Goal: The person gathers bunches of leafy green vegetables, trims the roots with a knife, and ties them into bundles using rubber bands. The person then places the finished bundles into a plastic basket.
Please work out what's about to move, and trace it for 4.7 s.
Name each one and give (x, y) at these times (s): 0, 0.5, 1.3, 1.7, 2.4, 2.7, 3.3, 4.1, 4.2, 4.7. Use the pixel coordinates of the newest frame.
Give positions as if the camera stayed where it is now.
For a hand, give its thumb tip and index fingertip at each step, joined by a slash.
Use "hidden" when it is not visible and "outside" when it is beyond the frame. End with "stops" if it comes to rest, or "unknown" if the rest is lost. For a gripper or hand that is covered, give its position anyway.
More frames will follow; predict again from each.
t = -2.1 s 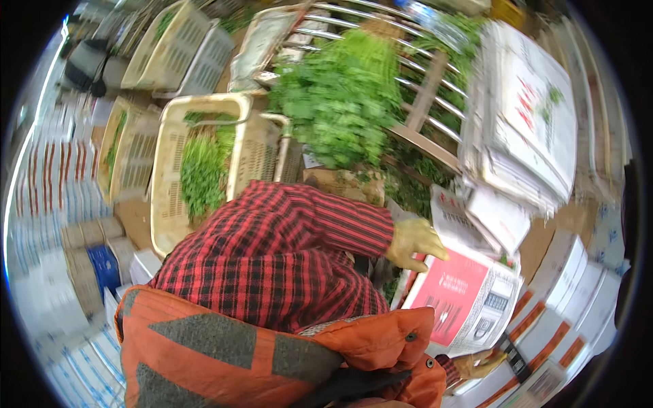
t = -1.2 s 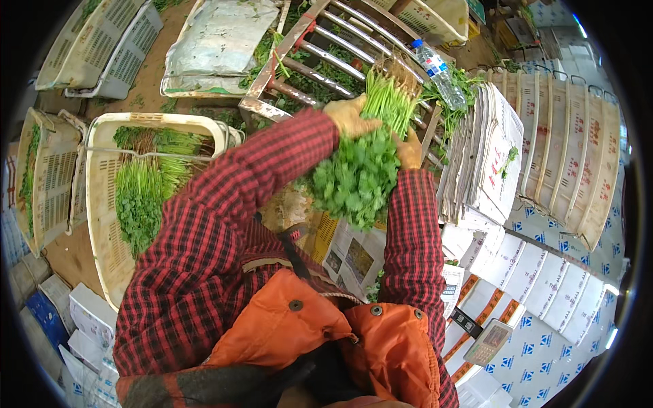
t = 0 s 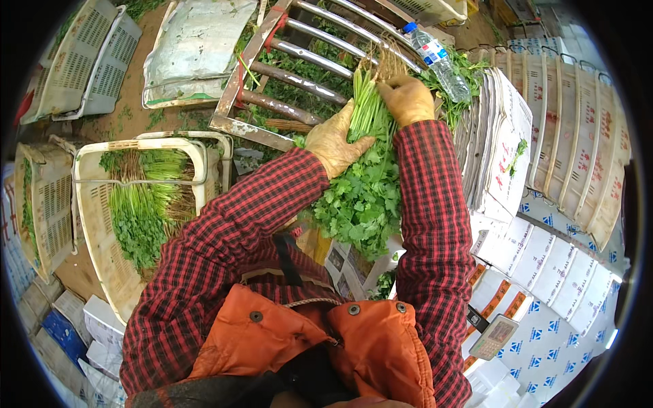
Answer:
bunch of cilantro with roots: (365, 151) (365, 151) (367, 147) (365, 155) (359, 149) (358, 148) (375, 135) (367, 157) (394, 184) (420, 292)
left hand: (368, 140)/(349, 99) (374, 104)/(348, 101) (379, 119)/(353, 108) (378, 120)/(343, 94) (373, 115)/(334, 85) (382, 132)/(364, 101) (380, 133)/(367, 104) (389, 142)/(384, 123) (411, 180)/(411, 150) (434, 293)/(445, 264)
right hand: (382, 85)/(390, 87) (388, 136)/(388, 140) (382, 121)/(399, 118) (379, 130)/(392, 136) (430, 151)/(439, 130) (375, 120)/(391, 117) (344, 178)/(351, 176) (381, 155)/(402, 137) (394, 182)/(428, 168) (428, 293)/(436, 301)

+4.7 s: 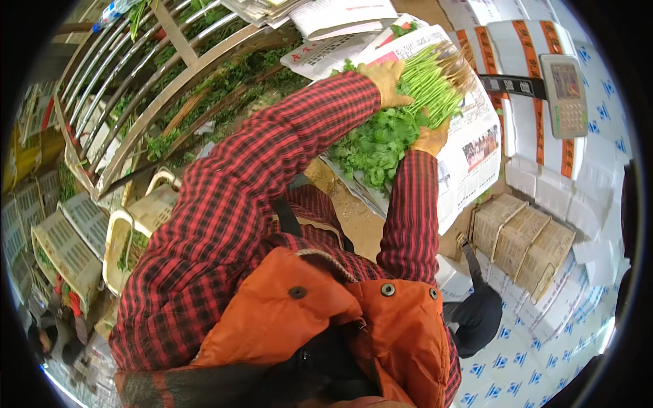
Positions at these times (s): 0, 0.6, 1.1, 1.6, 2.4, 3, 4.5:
bunch of cilantro with roots: (406, 114) (321, 69) stops
large bunch of cilantro with roots: (145, 285) (145, 285) (145, 285) (103, 196) (108, 189) (109, 187) (173, 241)
left hand: (416, 101)/(399, 58) (249, 30)/(239, 7) (121, 136)/(105, 151) (111, 142)/(96, 151) (103, 152)/(95, 156) (95, 192)/(92, 196) (109, 312)/(107, 311)
right hand: (423, 105)/(448, 105) outside (110, 105)/(92, 104) (111, 103)/(95, 109) (110, 105)/(93, 111) (114, 127)/(96, 133) (139, 144)/(131, 148)

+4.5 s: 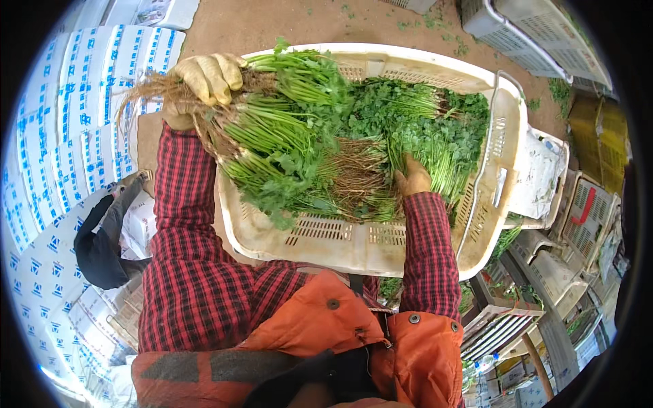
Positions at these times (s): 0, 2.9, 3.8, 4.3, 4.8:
large bunch of cilantro with roots: (270, 124) (515, 319) (410, 242) (538, 384) (414, 290)
right hand: (397, 172)/(407, 152) (395, 358)/(409, 352) (464, 265)/(483, 282) (455, 345)/(460, 350) (391, 312)/(404, 304)

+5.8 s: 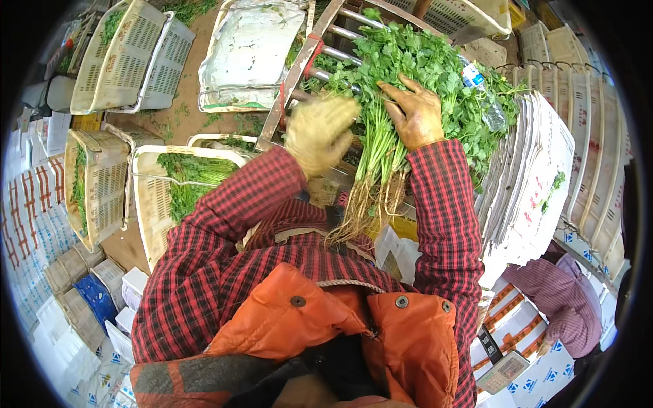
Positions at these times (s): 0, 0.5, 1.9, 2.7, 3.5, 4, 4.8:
large bunch of cilantro with roots: (398, 117) (393, 122) (369, 120) (381, 119) (376, 127) (366, 127) (355, 121)
left hand: (351, 132)/(362, 104) (220, 29)/(223, 20) (309, 140)/(298, 109) (381, 196)/(398, 190) (363, 174)/(359, 129) (325, 157)/(333, 148) (316, 160)/(318, 142)
right hand: (381, 102)/(379, 84) (438, 93)/(446, 63) (389, 134)/(400, 95) (472, 155)/(488, 147) (390, 176)/(407, 164) (400, 166)/(399, 153) (480, 177)/(467, 149)

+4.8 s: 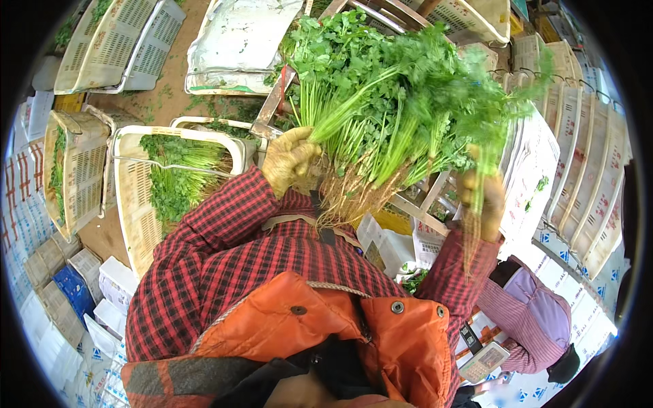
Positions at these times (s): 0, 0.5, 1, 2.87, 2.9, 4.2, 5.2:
large bunch of cilantro with roots: (367, 112) (369, 110) (369, 114) (388, 109) (388, 108) (379, 115) (387, 118)
left hand: (314, 147)/(315, 129) (342, 175)/(331, 164) (345, 157)/(341, 136) (360, 179)/(382, 154) (372, 188)/(400, 167) (354, 209)/(364, 200) (376, 174)/(399, 163)
right hand: (476, 178)/(465, 151) (353, 145)/(374, 159) (359, 150)/(365, 146) (446, 152)/(432, 130) (443, 150)/(429, 129) (420, 149)/(425, 159) (433, 172)/(428, 184)

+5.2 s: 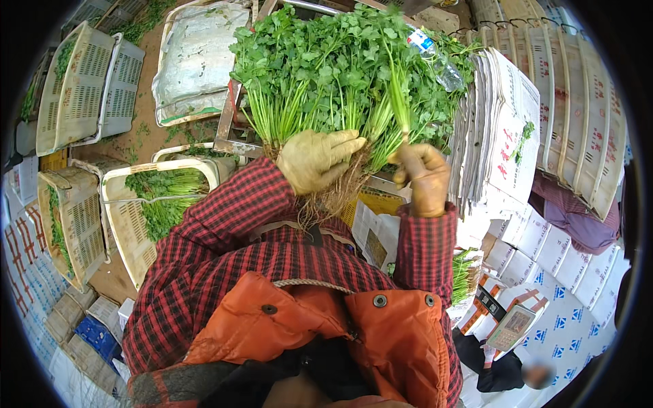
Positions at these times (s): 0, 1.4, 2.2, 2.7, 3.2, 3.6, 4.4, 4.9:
left hand: (342, 161)/(362, 144) (326, 138)/(341, 151) (364, 147)/(362, 144) (351, 143)/(359, 152) (317, 134)/(334, 149) (328, 149)/(331, 148) (337, 156)/(338, 155) (338, 165)/(337, 160)
right hand: (399, 144)/(397, 157) (402, 123)/(401, 127) (387, 145)/(386, 150) (363, 133)/(373, 122) (379, 117)/(381, 104) (357, 170)/(362, 173) (371, 117)/(387, 114) (346, 149)/(349, 162)

